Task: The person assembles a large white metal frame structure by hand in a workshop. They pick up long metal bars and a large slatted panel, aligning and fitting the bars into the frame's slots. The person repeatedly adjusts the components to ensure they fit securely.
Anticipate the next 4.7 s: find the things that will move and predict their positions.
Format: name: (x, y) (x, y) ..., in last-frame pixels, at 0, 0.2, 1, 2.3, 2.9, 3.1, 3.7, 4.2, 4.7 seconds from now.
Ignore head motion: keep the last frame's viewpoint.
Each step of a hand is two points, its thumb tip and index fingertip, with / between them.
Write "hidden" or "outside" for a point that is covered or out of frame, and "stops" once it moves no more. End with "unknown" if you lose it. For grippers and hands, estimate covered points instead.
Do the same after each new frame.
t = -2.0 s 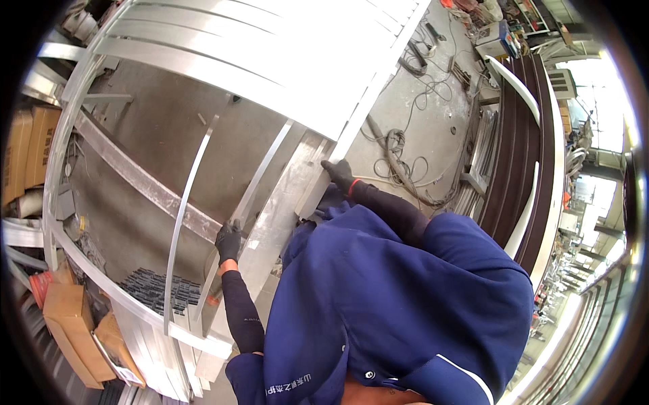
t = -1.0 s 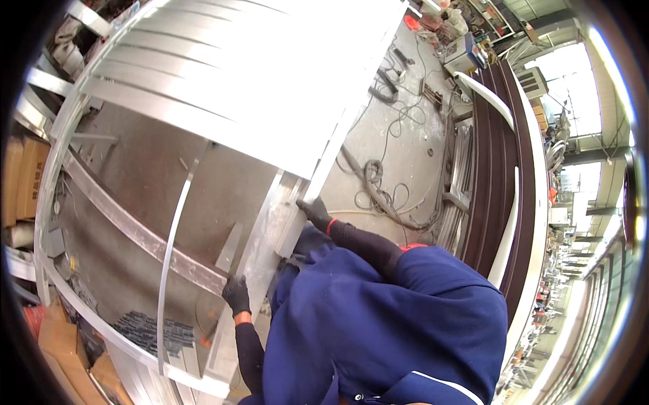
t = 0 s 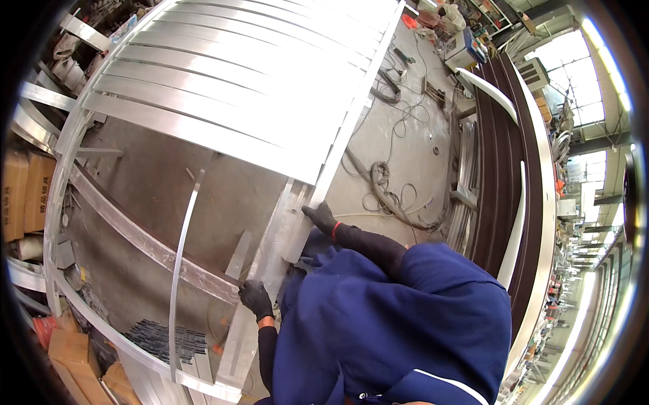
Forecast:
long thin aluminum bar: (258, 271) (260, 271) (257, 268) (270, 237) (278, 234) (272, 243) (270, 245) (270, 240) (278, 241)
left hand: (261, 284)/(251, 284) (264, 283)/(253, 284) (263, 277)/(249, 270) (281, 242)/(265, 223) (298, 202)/(277, 196) (291, 203)/(276, 203) (296, 198)/(284, 203) (291, 206)/(279, 202) (299, 202)/(290, 199)
right hand: (304, 210)/(316, 209) (305, 207)/(317, 207) (303, 210)/(318, 206) (305, 210)/(327, 193) (360, 100)/(362, 101) (368, 75)/(369, 75) (366, 71)/(374, 68) (365, 74)/(365, 74) (367, 77)/(363, 80)

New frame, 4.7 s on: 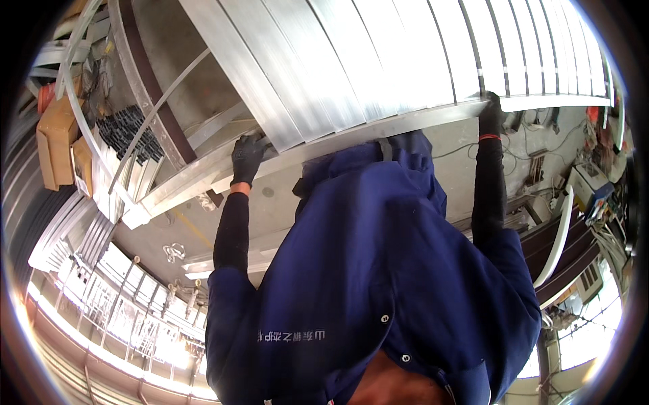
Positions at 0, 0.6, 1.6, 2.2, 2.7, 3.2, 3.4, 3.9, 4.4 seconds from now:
long thin aluminum bar: (211, 168) (222, 160) hidden hidden hidden hidden hidden hidden hidden
left hand: (264, 144)/(260, 134) (258, 142)/(255, 133) (465, 104)/(477, 79) (533, 106)/(549, 87) (538, 104)/(549, 86) (540, 102)/(533, 98) (568, 93)/(563, 84) (574, 93)/(570, 92) (575, 93)/(571, 93)
right hand: (489, 98)/(483, 94) (486, 96)/(499, 100) (503, 92)/(489, 101) (551, 96)/(541, 100) (596, 113)/(594, 107) (599, 88)/(598, 78) (598, 85)/(596, 76) (598, 85)/(597, 78) (599, 86)/(599, 81)

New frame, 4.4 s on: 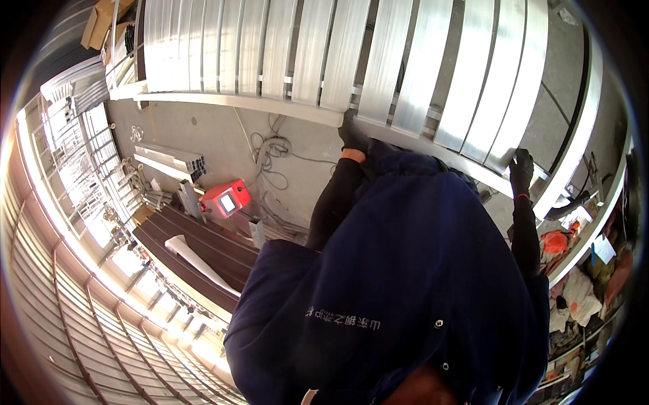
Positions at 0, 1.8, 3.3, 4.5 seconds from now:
left hand: (355, 112)/(360, 115) (343, 115)/(332, 105) (264, 87)/(272, 89) (218, 163)/(219, 162)
right hand: (513, 159)/(516, 152) (502, 179)/(505, 170) (354, 165)/(362, 148) (159, 116)/(164, 110)

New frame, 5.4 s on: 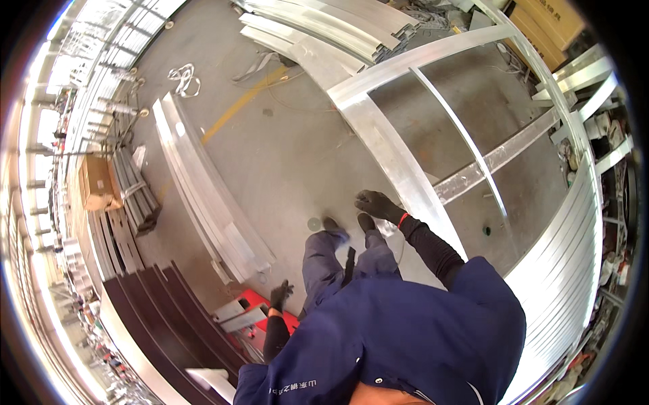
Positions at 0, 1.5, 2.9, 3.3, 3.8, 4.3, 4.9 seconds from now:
long thin aluminum bar: (469, 142) (469, 142) (472, 147) (490, 128) (493, 131) (522, 124) (538, 96)
left hand: (287, 280)/(293, 287) (253, 19)/(252, 25) (348, 6)/(344, 12) outside (348, 1)/(347, 4) outside outside
right hand: (360, 203)/(362, 197) (316, 70)/(327, 81) (451, 92)/(448, 90) (475, 77)/(472, 76) (480, 78)/(477, 76) (497, 71)/(494, 71) (517, 51)/(514, 52)

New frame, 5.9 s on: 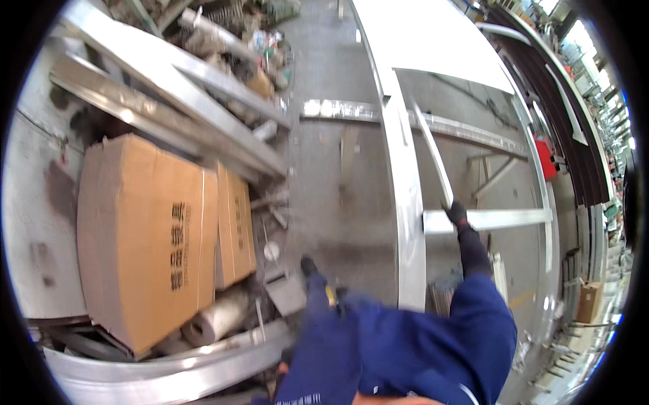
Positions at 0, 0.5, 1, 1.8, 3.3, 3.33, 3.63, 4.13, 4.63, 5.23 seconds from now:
long thin aluminum bar: (432, 148) (418, 152) (414, 142) (398, 108) (414, 123) (414, 123) (416, 115) (423, 124) (442, 126) (443, 119)
left hand: (296, 342)/(295, 343) (256, 249)/(259, 255) (232, 117)/(234, 121) (271, 49)/(271, 53) (329, 42)/(328, 43) (329, 42)/(328, 43) (332, 43)/(331, 45) (335, 43)/(336, 46) (337, 38)/(337, 42) (405, 99)/(404, 104)
right hand: (439, 206)/(448, 202) (428, 197)/(437, 199) (416, 183)/(430, 194) (406, 112)/(409, 115) (405, 108)/(409, 116) (405, 108)/(409, 116) (407, 102)/(410, 109) (405, 89)/(407, 91) (412, 81)/(414, 84) (412, 93)/(416, 99)

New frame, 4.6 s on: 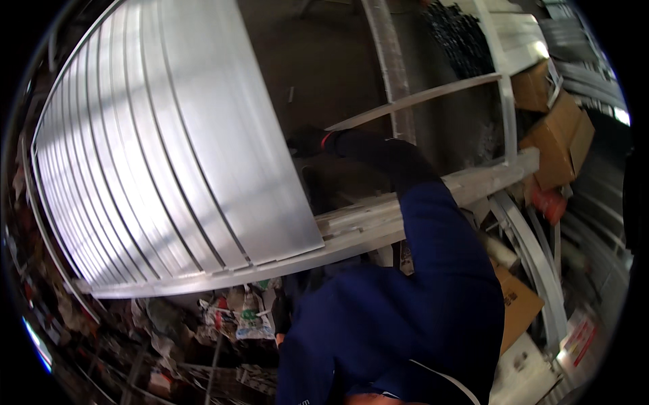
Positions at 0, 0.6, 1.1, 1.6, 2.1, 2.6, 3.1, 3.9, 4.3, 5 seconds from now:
long thin aluminum bar: (390, 107) (387, 109) (376, 128) (383, 131) (385, 141) (378, 160) (378, 191) (379, 204) (380, 208) (387, 208)
left hand: (282, 301)/(282, 295) (343, 168)/(339, 162) (344, 155)/(343, 151) (347, 153)/(348, 149) (342, 159)/(344, 155) (337, 186)/(338, 181) (347, 216)/(347, 208) (241, 276)/(241, 273) (240, 264)/(243, 258) (329, 230)/(329, 212)
right hand: (291, 156)/(288, 148) (317, 152)/(313, 138) (329, 153)/(319, 142) (314, 165)/(304, 160) (314, 167)/(306, 161) (377, 170)/(367, 160) (326, 211)/(326, 205) (333, 212)/(330, 207) (335, 216)/(332, 207) (345, 219)/(339, 205)

